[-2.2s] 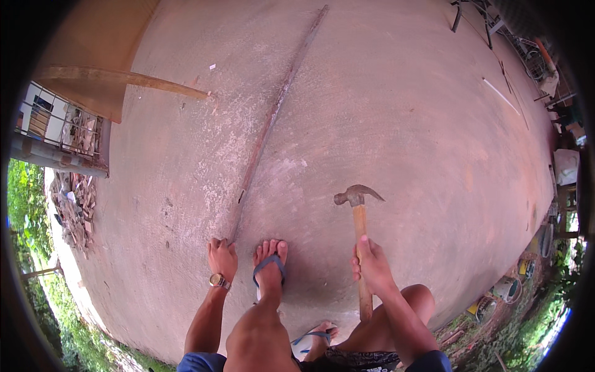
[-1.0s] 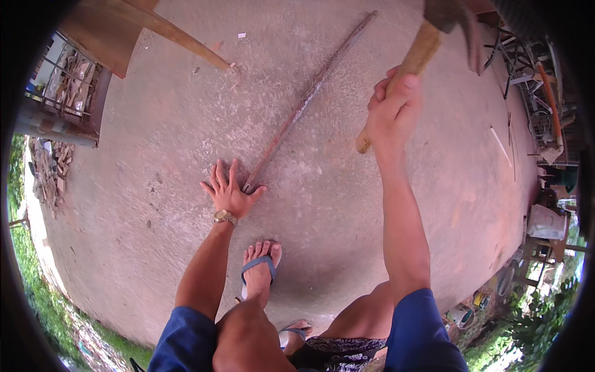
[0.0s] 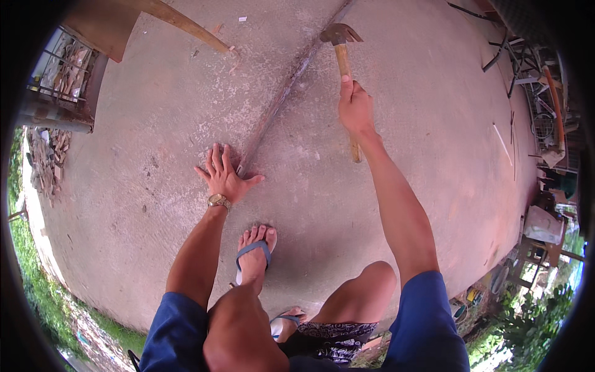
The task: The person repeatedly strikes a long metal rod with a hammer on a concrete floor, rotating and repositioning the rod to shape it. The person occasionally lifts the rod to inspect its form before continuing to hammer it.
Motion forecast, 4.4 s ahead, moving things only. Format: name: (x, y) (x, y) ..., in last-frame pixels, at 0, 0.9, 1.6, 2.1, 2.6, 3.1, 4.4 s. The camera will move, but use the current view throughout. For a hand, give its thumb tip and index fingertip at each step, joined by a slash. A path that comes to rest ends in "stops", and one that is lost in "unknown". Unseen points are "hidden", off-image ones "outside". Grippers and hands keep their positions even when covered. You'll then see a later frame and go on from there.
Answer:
long rusty metal pipe: (278, 100) (275, 107) (274, 108) (275, 103) (294, 84) (415, 113) (464, 142)
claw hammer with wooden handle: (344, 69) (443, 23) (317, 61) (444, 124) (379, 231) (380, 248) (377, 257)
left hand: (260, 178)/(224, 145) (266, 181)/(225, 147) (267, 186)/(226, 150) (235, 227)/(221, 217) (248, 196)/(239, 200) (388, 164)/(397, 154) (461, 170)/(446, 167)
right hand: (344, 81)/(344, 96) (396, 30)/(368, 43) (316, 65)/(327, 83) (456, 145)/(413, 172) (387, 240)/(361, 258) (388, 254)/(362, 273) (385, 264)/(359, 281)

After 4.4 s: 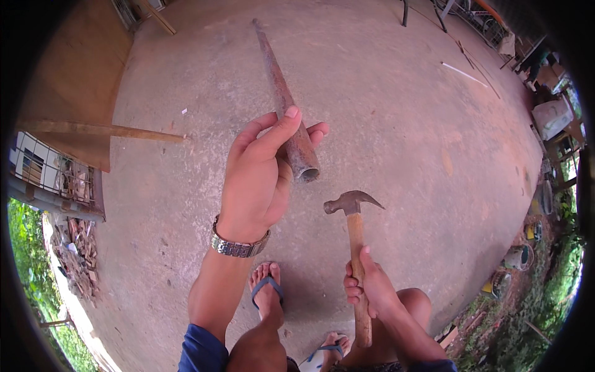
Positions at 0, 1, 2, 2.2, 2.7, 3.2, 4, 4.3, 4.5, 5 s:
long rusty metal pipe: (280, 88) (275, 98) (281, 100) (277, 98) (279, 89) (292, 61) (300, 67) (305, 69) (308, 70) (298, 82)
left hand: (287, 107)/(300, 116) (301, 116)/(278, 108) (315, 112)/(313, 110) (290, 110)/(296, 107) (306, 107)/(315, 110) (276, 66)/(306, 64) (275, 67)/(301, 72) (279, 67)/(304, 71) (284, 68)/(313, 72) (293, 106)/(314, 106)

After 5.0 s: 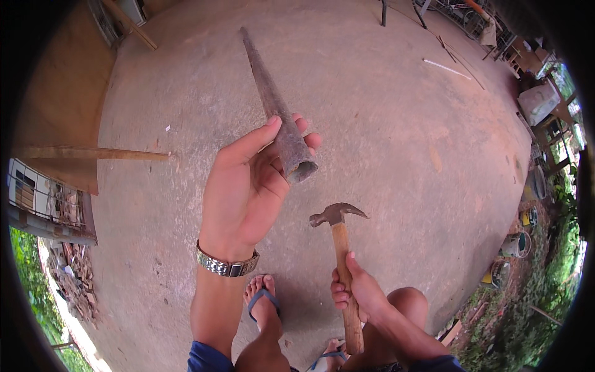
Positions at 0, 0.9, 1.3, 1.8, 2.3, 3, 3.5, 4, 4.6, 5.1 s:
long rusty metal pipe: (271, 95) (257, 117) (220, 140) (215, 148) (214, 166) (214, 157) (218, 153) (221, 160) (220, 160) (220, 149)
claw hammer with wooden handle: (341, 251) (338, 251) (335, 248) (321, 241) (317, 239) (271, 139) (231, 104) (216, 91) (236, 90) (316, 191)
left hand: (266, 120)/(290, 118) (258, 157)/(284, 158) (232, 233)/(227, 240) (222, 269)/(215, 268) (224, 295)/(210, 288) (225, 181)/(198, 172) (228, 181)/(202, 175) (230, 182)/(203, 177) (228, 179)/(200, 172) (229, 258)/(206, 252)
right hand: (351, 252)/(338, 279) (346, 252)/(333, 279) (342, 250)/(334, 277) (327, 243)/(324, 270) (324, 240)/(322, 267) (275, 145)/(276, 170) (229, 104)/(240, 118) (208, 74)/(222, 87) (232, 82)/(241, 102) (318, 193)/(311, 214)

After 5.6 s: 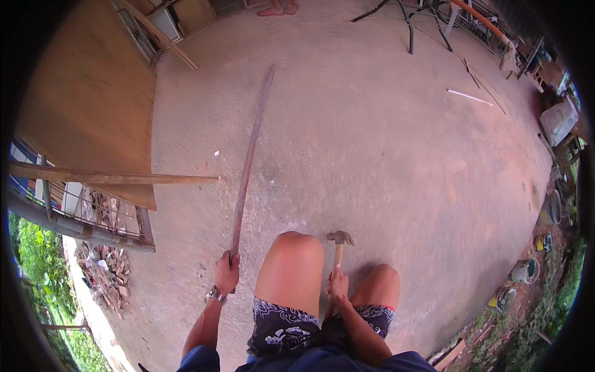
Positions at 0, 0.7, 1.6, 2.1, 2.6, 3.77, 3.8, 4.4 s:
long rusty metal pipe: (249, 158) (284, 107) (256, 172) (258, 179) (261, 172) (266, 165) stops
claw hammer with wooden handle: (337, 260) (338, 256) (344, 236) (343, 243) (337, 248) (273, 105) (280, 100) (273, 97)
left hand: (238, 257)/(234, 258) (288, 118)/(297, 109) (263, 261)/(258, 262) (269, 282)/(259, 280) (272, 196)/(245, 190) (277, 198)/(247, 195) (276, 197)/(247, 195) (276, 195)/(245, 191)
right hand: (340, 264)/(331, 277) (339, 260)/(328, 273) (334, 272)/(324, 284) (338, 278)/(329, 290) (342, 269)/(333, 281) (265, 100)/(276, 112) (272, 103)/(282, 117) (271, 101)/(277, 116)

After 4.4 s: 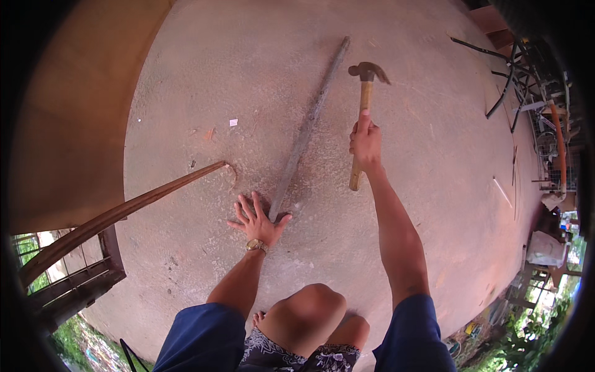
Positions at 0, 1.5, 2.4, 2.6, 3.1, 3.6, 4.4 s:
long rusty metal pipe: (290, 172) (283, 163) outside outside outside outside outside
claw hammer with wooden handle: (364, 105) (330, 291) (331, 287) (330, 288) (328, 288) (327, 285) (353, 273)
left hand: (292, 215)/(253, 190) (263, 260)/(251, 243) outside outside outside outside outside
right hand: (360, 110)/(353, 132) (322, 304)/(325, 302) (309, 303)/(320, 304) (309, 302)/(321, 303) (309, 304)/(320, 306) (307, 302)/(317, 303) (308, 295)/(317, 297)

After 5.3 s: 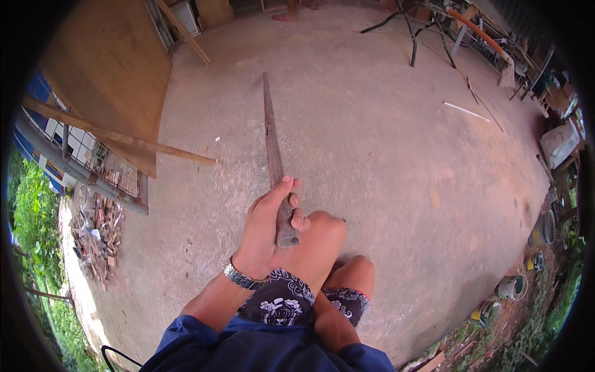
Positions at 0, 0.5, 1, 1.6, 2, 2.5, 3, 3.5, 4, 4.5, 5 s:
long rusty metal pipe: (272, 147) (268, 150) (231, 178) (237, 138) (233, 173) (248, 165) (249, 162) stops
claw hammer with wooden handle: (343, 224) (343, 224) hidden hidden hidden (344, 229) (323, 205) (285, 134) (267, 92) (250, 51) (254, 34)
left hand: (287, 176)/(300, 184) (274, 175)/(284, 178) (229, 250)/(224, 249) (230, 146)/(258, 155) (234, 243)/(231, 253) (249, 262)/(242, 259) (257, 187)/(237, 182) (257, 180)/(238, 175) stops
right hand: (299, 257)/(309, 261) (298, 259)/(307, 262) (299, 264)/(308, 267) (301, 260)/(309, 264) (300, 263)/(308, 266) (323, 264)/(328, 269) (314, 218)/(316, 224) (287, 141)/(286, 154) (268, 100)/(267, 114) (241, 60)/(243, 68) (253, 43)/(250, 57)

